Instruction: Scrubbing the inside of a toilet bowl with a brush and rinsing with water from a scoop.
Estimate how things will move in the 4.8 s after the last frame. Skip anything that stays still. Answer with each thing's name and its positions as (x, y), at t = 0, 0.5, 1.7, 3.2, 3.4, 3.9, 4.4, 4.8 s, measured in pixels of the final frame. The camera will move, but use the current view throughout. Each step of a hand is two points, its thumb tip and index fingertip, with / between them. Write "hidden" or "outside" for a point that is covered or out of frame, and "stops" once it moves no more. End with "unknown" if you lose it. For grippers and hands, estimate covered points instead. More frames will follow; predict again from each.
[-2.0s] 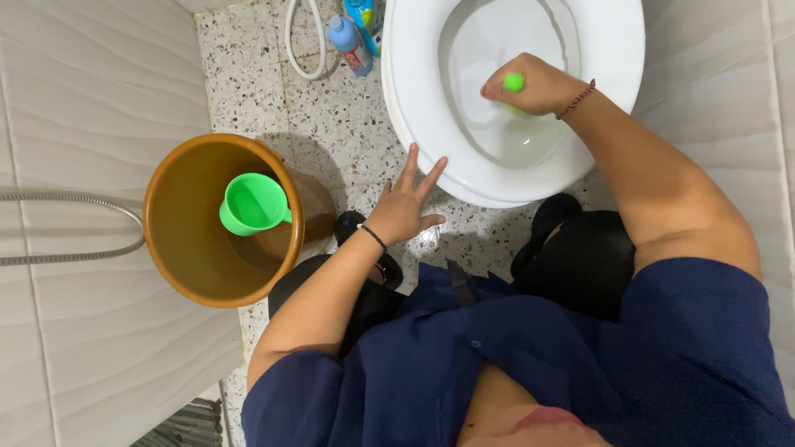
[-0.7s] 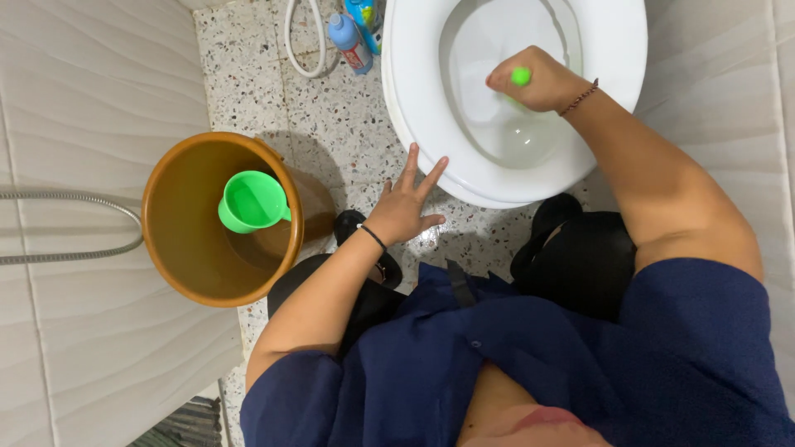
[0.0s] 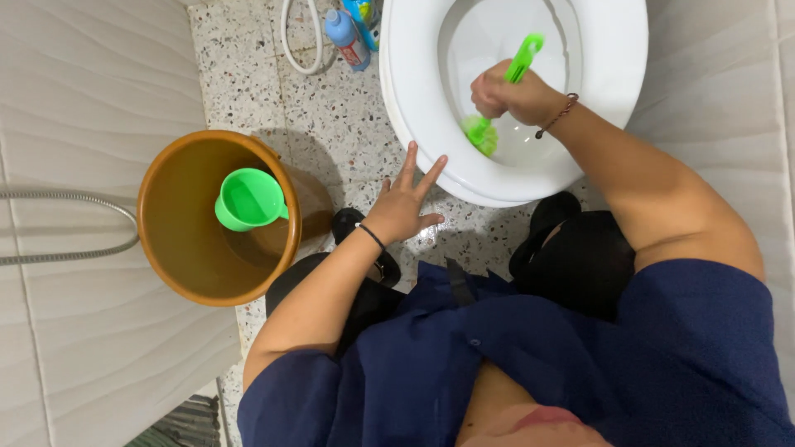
green toilet brush: (504, 97) (506, 91) (523, 75) (504, 98) (522, 75) (523, 77) (518, 83) (525, 73)
right hand: (488, 89)/(505, 102) (478, 87)/(509, 102) (488, 84)/(499, 95) (480, 104)/(501, 116) (481, 93)/(508, 107) (486, 100)/(510, 106) (474, 121)/(498, 122) (488, 89)/(510, 102)

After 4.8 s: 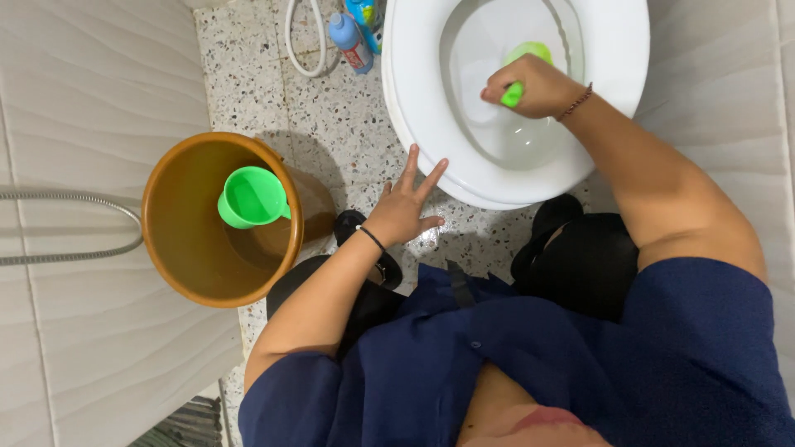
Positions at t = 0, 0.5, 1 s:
green toilet brush: (522, 76) (510, 96) (509, 90)
right hand: (485, 92)/(507, 105) (472, 123)/(501, 123) (492, 83)/(516, 99)

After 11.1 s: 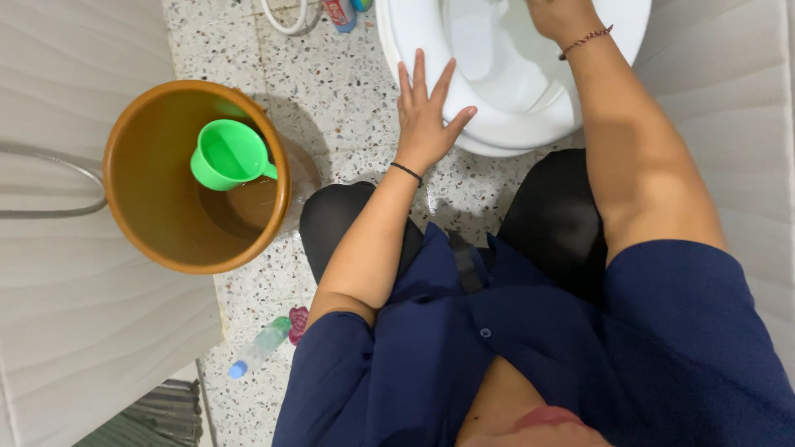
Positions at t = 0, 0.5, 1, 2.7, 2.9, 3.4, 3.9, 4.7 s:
green toilet brush: hidden hidden (494, 46) (526, 18) (524, 20) (552, 29) (561, 35) (524, 19)
green plastic water scoop: (230, 155) (230, 155) (230, 155) (230, 155) (230, 155) (230, 128) (234, 130) (180, 140)
left hand: (477, 112)/(454, 63) (472, 114)/(453, 65) (466, 116)/(450, 67) (440, 110)/(419, 51) (276, 78)/(267, 77) (296, 140)/(292, 142) (277, 154)/(276, 156) (188, 191)/(193, 194)

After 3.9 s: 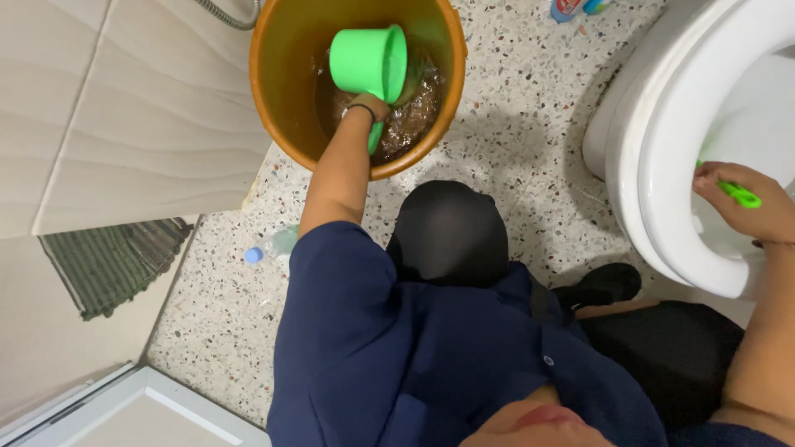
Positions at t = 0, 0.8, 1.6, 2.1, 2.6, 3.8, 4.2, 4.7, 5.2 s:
green toilet brush: (723, 186) (711, 155) hidden hidden (705, 144) (681, 159) (632, 144) (698, 111) (720, 141)
green plastic water scoop: (370, 67) (357, 57) (779, 159) (787, 164) (763, 141) (419, 68) (336, 99) (394, 130) (449, 121)
left hand: (387, 110)/(384, 111) (323, 99)/(322, 104) (646, 126)/(637, 125) (663, 119)/(652, 114) (640, 107)/(632, 100) (370, 100)/(369, 108) (332, 114)/(315, 125) (378, 92)/(365, 66) (576, 188)/(597, 136)
right hand: (694, 185)/(694, 190) (739, 141)/(714, 147) unknown

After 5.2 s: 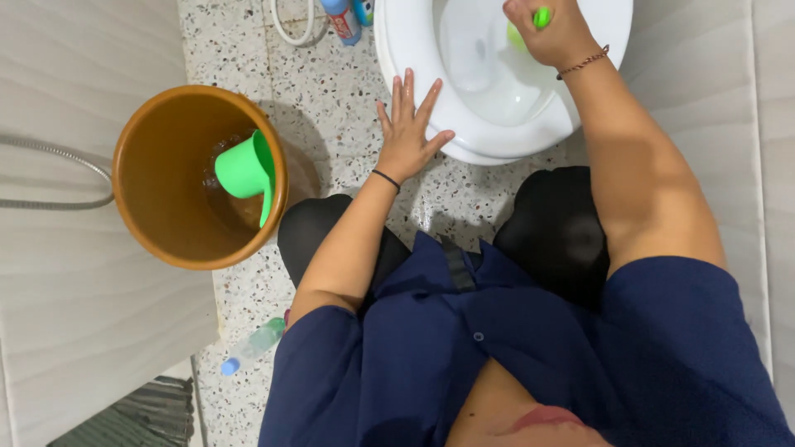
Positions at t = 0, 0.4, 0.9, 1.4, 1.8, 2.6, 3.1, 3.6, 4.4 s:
green toilet brush: (530, 26) (546, 22) (542, 51) (529, 70) (522, 48) (490, 39) (477, 57) (489, 54) (481, 62)
right hand: (512, 5)/(520, 24) (545, 4)/(540, 16) (539, 3)/(543, 28) (538, 5)/(569, 39) (513, 4)/(517, 27) (487, 17)/(490, 32) (466, 43)/(492, 54) (474, 18)/(482, 41) (473, 49)/(477, 62)

